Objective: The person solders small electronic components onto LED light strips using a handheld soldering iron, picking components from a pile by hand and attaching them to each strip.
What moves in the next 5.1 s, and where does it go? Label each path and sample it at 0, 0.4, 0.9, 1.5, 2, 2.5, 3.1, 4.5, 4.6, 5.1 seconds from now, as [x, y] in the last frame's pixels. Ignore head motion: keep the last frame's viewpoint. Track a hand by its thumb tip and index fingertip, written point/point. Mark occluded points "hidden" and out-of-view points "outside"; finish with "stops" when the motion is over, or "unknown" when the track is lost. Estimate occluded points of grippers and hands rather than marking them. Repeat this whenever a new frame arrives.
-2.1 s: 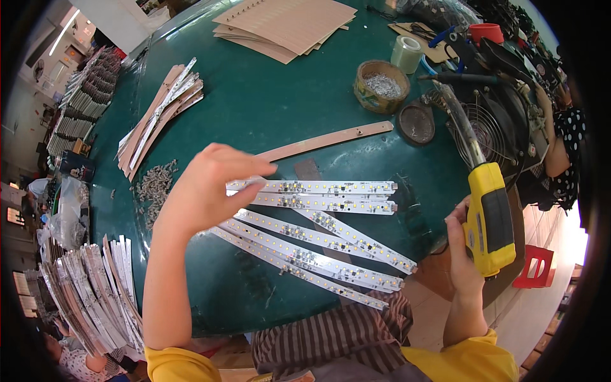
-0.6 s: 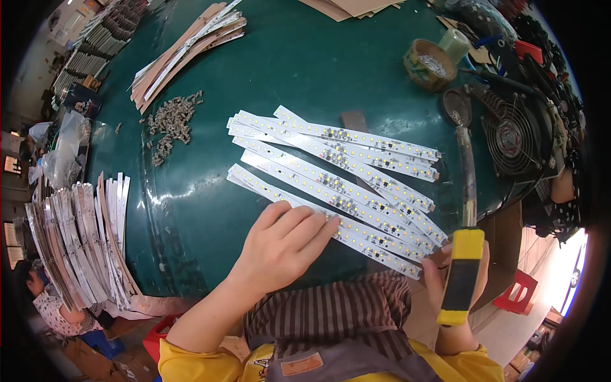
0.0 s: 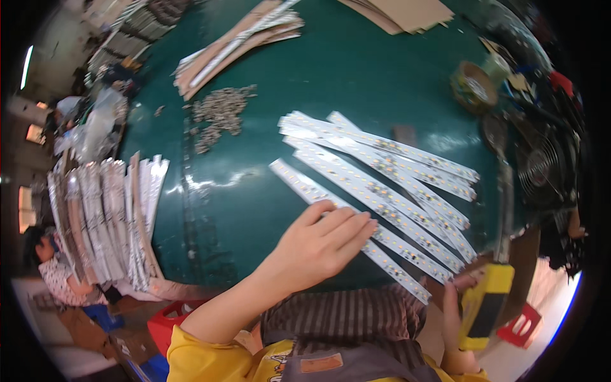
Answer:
yellow soldering gun: [494, 282] [492, 263] [499, 257] [500, 259] [477, 278] [460, 288] [448, 285] [484, 269] [485, 262] [475, 255]
white LED strip: [358, 239] [320, 226] stops
white LED strip: [370, 228] [333, 220] [359, 252] stops
small electronic component: hidden hidden hidden [238, 133] [344, 201] [370, 212] [370, 211] [368, 216] stops
left hand: [346, 244]/[365, 222] [308, 229]/[332, 213] [230, 140]/[225, 133] [234, 140]/[233, 135] [331, 209]/[334, 201] [362, 220]/[363, 215] [362, 220]/[361, 215] [363, 227]/[358, 218] [353, 225]/[350, 216] [225, 141]/[221, 133]
right hand: [444, 285]/[468, 266] [448, 283]/[472, 263] [460, 277]/[477, 260] [461, 278]/[476, 263] [446, 295]/[452, 279] [439, 304]/[443, 278] [423, 309]/[431, 298] [440, 285]/[470, 268] [447, 274]/[473, 262] [452, 263]/[475, 249]

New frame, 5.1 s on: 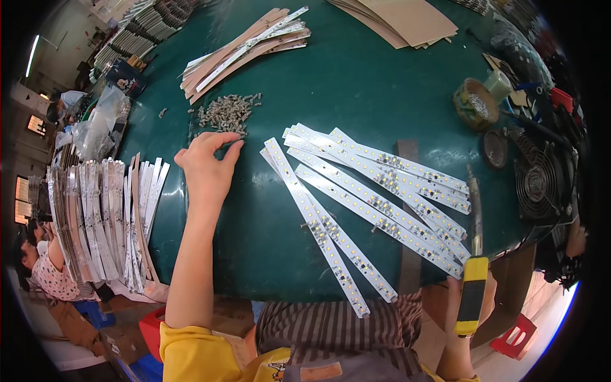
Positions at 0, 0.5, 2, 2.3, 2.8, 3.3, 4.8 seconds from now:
yellow soldering gun: [475, 272] [479, 289] [487, 269] [480, 261] [473, 262] [455, 261] [467, 263]
white LED strip: [385, 223] [379, 233] [369, 238] stops
small electronic component: hidden [245, 135] [369, 204] stops
left hand: [234, 143]/[230, 135] [237, 138]/[237, 135] [362, 211]/[361, 202] [358, 212]/[358, 202] [358, 214]/[361, 194] [356, 215]/[352, 164] [361, 216]/[356, 165]
right hand: [451, 279]/[476, 266] [439, 301]/[454, 288] [466, 302]/[467, 268] [462, 297]/[464, 264] [453, 299]/[461, 266] [440, 300]/[450, 268] [449, 298]/[452, 281]

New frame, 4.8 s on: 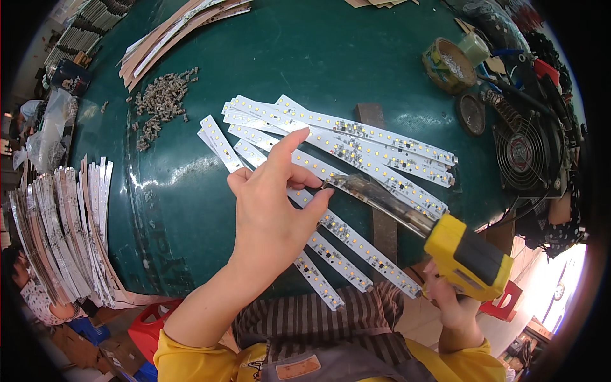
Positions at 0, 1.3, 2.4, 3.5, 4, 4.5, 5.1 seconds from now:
yellow soldering gun: [449, 242] [492, 229] [480, 244] [494, 228] [488, 239] [477, 239] [469, 176]
white LED strip: [336, 178] [342, 182] [342, 182] [354, 211] [337, 200] stops
small electronic component: hidden hidden [182, 120] [368, 214] [324, 159] stops
left hand: [321, 196]/[309, 137] [179, 155]/[168, 140] [180, 123]/[176, 122] [359, 218]/[363, 208] [316, 170]/[315, 163] [320, 168]/[320, 163] [320, 171]/[321, 160]
right hand: [432, 281]/[433, 261] [434, 251]/[484, 231] [435, 258]/[464, 240] [439, 256]/[466, 235] [451, 262]/[465, 245] [441, 276]/[449, 254] [441, 222]/[476, 190]

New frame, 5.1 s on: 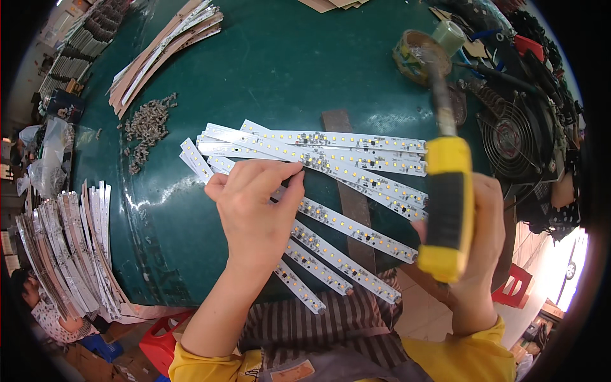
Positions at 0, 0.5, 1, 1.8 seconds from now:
yellow soldering gun: [448, 172] [411, 165] [463, 201] [481, 217]
white LED strip: [315, 160] [316, 158] [319, 179] [327, 187]
small electronic component: [303, 167] [301, 175] [310, 197] [311, 188]
left hand: [296, 180]/[295, 169] [295, 186]/[291, 178] [296, 202]/[296, 193] [301, 195]/[302, 189]
right hand: [423, 222]/[456, 186] [410, 212]/[434, 174] [430, 246]/[446, 219] [451, 261]/[467, 227]

